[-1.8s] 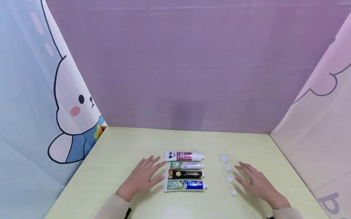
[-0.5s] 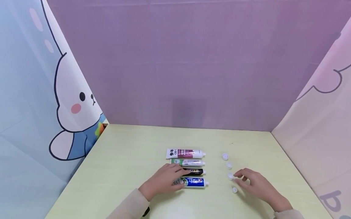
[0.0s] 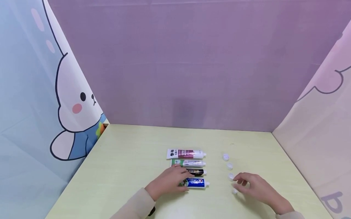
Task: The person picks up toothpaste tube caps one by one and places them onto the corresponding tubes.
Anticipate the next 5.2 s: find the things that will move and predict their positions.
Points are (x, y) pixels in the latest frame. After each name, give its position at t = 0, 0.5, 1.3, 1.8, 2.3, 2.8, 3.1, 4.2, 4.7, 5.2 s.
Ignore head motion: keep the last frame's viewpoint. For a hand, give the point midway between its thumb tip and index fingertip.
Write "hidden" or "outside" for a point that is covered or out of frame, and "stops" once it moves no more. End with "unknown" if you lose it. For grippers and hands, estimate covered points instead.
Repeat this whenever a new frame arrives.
blue and green toothpaste tube: (188, 183) (188, 183) (188, 183) (188, 183) (188, 181) (188, 180) (188, 178) stops
small white cap: (235, 191) (235, 191) (235, 190) (235, 190) (234, 188) (232, 185) (229, 183) (216, 175) (212, 176) (210, 176)
right hand: (233, 185) (231, 190) (231, 194) (231, 194) (231, 191) (229, 188) (227, 185) (214, 178) (211, 178) (209, 178)

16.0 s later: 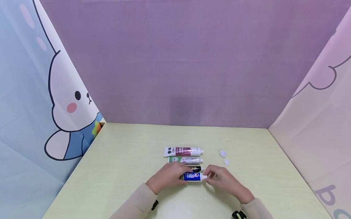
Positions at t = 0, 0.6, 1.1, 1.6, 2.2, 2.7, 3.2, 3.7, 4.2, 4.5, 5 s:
black toothpaste tube: (189, 168) (189, 168) (189, 168) (189, 168) (189, 168) (185, 169) (185, 169) (185, 166) (182, 165) (179, 166) (177, 166)
left hand: (189, 178) (190, 182) (190, 181) (190, 173) (191, 169) (190, 171) (191, 171) (191, 167) stops
right hand: (204, 179) (204, 181) (203, 181) (204, 180) (207, 178) (211, 177) (215, 174) (221, 170) (226, 170) (226, 173) (226, 174)

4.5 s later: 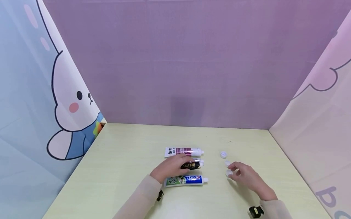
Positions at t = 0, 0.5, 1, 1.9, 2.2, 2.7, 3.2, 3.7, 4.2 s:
wide white cap: (229, 173) (230, 174) (230, 174) (223, 170) (219, 169) (212, 166) (208, 165) (206, 165) (205, 164)
right hand: (227, 174) (227, 175) (227, 176) (221, 172) (218, 172) (210, 168) (205, 167) stops

